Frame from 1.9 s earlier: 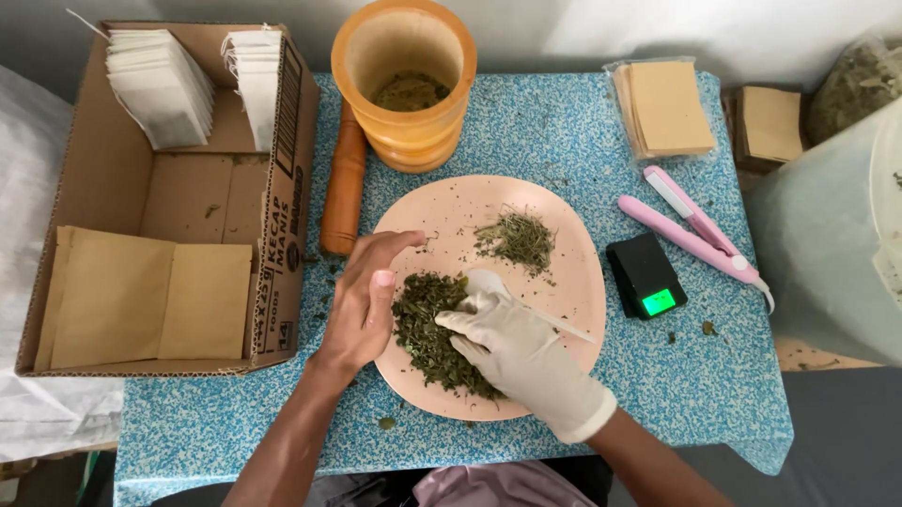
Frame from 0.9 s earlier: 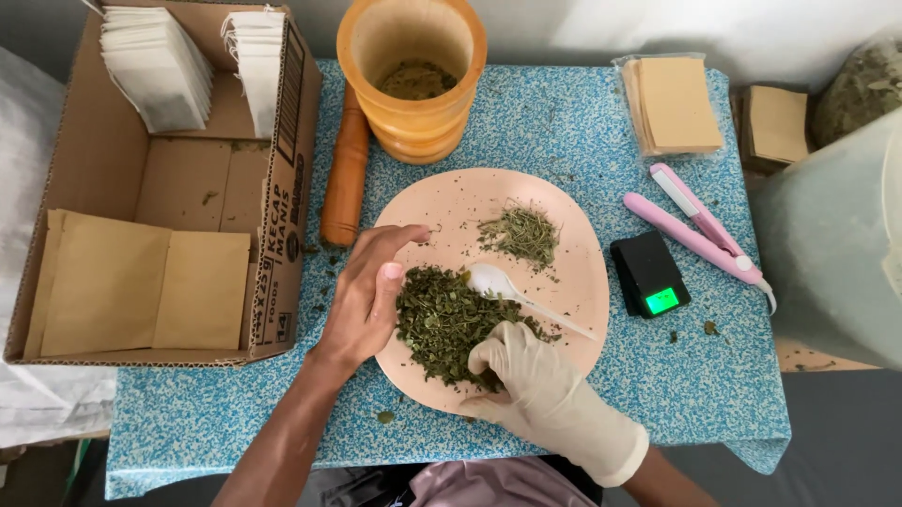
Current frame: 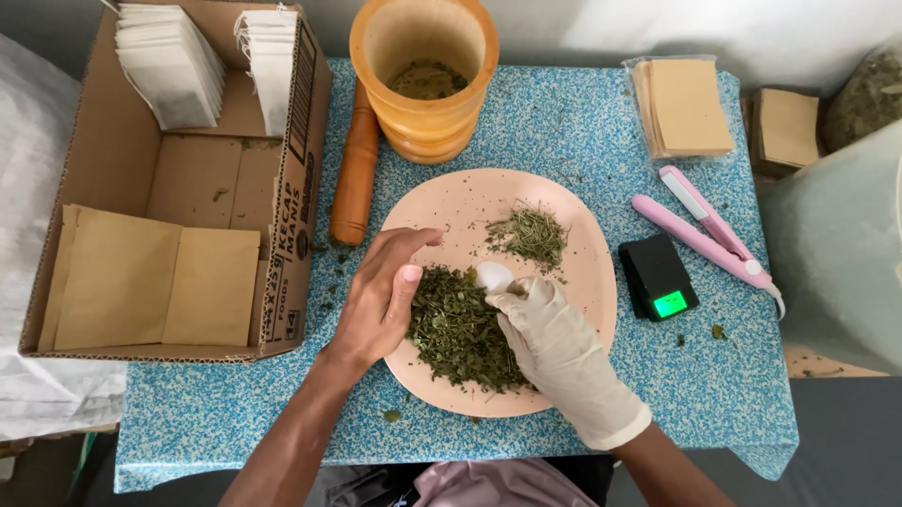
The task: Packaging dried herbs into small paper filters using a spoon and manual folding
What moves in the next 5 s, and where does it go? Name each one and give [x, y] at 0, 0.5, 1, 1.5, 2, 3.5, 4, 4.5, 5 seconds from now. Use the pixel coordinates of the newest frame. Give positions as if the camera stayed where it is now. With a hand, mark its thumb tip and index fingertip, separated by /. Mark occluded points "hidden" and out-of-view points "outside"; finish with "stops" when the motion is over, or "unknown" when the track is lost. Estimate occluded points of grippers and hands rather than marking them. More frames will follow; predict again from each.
left hand: [410, 269]/[440, 237] [403, 265]/[440, 232] [421, 268]/[445, 239] [445, 275]/[467, 244] [805, 331]/[832, 288] outside outside outside [900, 299]/outside
right hand: [502, 316]/[489, 296] [498, 300]/[474, 285] [510, 337]/[470, 316] [564, 352]/[551, 334] outside/[887, 191] [882, 235]/[847, 202] outside/[882, 205] outside/[870, 225] outside/[889, 261]

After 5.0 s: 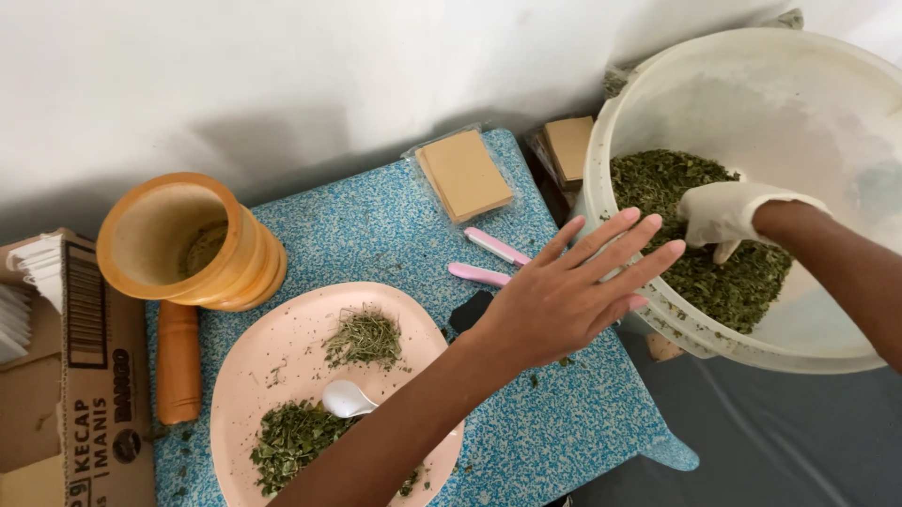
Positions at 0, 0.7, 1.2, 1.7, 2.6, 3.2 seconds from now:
left hand: [643, 296]/[677, 249] [649, 293]/[681, 244] [480, 277]/[498, 214] [341, 378]/[348, 314] [295, 434]/[300, 373] [324, 419]/[331, 359]
right hand: [694, 238]/[685, 235] [692, 215]/[696, 218] [740, 193]/[735, 181] [666, 247]/[634, 264] [384, 458]/[341, 452] [374, 445]/[362, 427]

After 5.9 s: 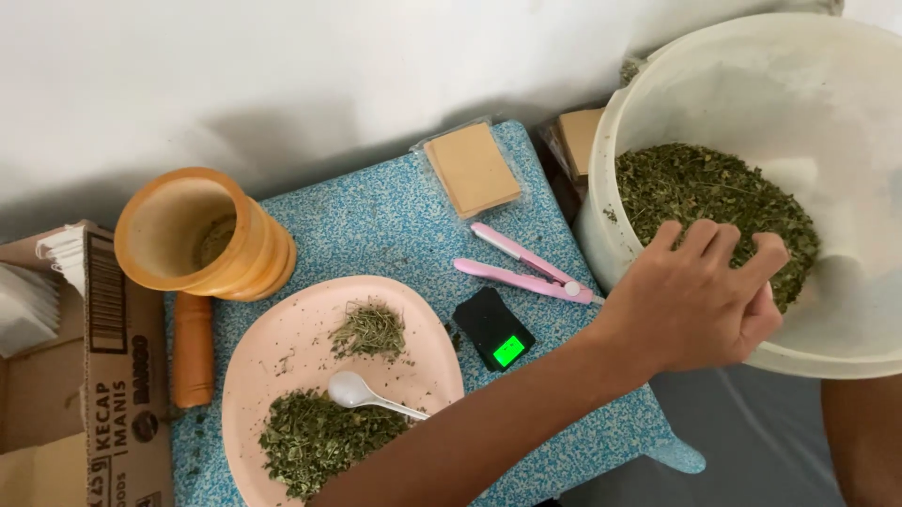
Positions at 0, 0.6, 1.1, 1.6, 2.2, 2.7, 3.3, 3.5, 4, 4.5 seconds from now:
stack of empty white paper filters: hidden hidden [597, 132] [401, 198] [385, 213] [388, 207] [397, 209] [399, 213] [379, 226] [379, 226]
left hand: [759, 284]/[760, 245] [768, 284]/[765, 256] [524, 186]/[538, 177] [355, 236]/[335, 196] [377, 195]/[378, 172] [378, 189]/[379, 176] [381, 194]/[381, 185] [386, 194]/[378, 178] [336, 325]/[337, 298] [280, 396]/[286, 373]

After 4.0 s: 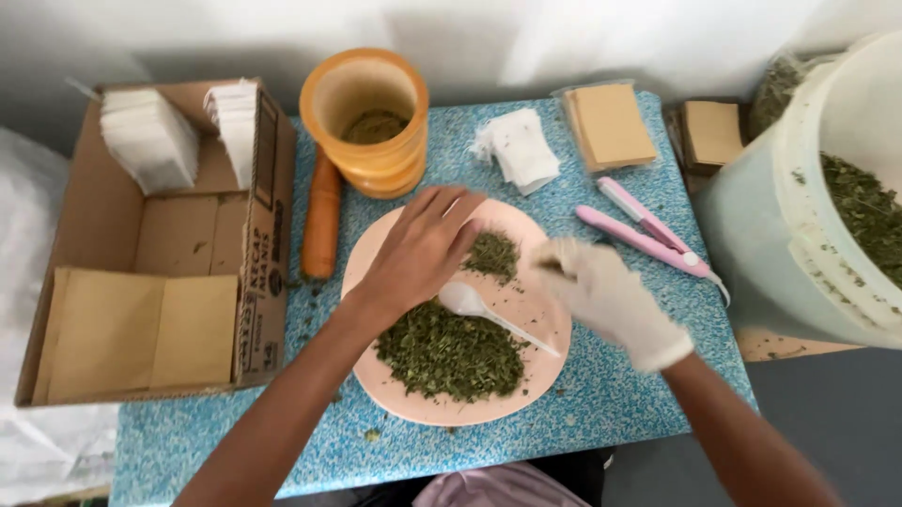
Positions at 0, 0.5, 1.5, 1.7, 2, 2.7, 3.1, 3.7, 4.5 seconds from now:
stack of empty white paper filters: [519, 148] [519, 148] [519, 148] [519, 148] [519, 148] [519, 148] [519, 148] [511, 129] [528, 144]
single white paper filter: hidden hidden hidden [542, 128] [571, 98] [578, 111] [572, 126] [574, 129] [558, 156]
left hand: [478, 224]/[487, 199] [421, 273]/[430, 254] [405, 266]/[416, 247] [403, 267]/[416, 247] [400, 263]/[408, 242] [399, 265]/[408, 244] [459, 248]/[469, 223] [529, 142]/[532, 145] [520, 158]/[504, 118]
right hand: [527, 269]/[527, 253] [506, 331]/[509, 317] [549, 153]/[549, 146] [564, 131]/[562, 122] [587, 111]/[577, 108] [601, 122]/[591, 113] [591, 129]/[588, 100] [593, 132]/[594, 101] [561, 133]/[571, 117]

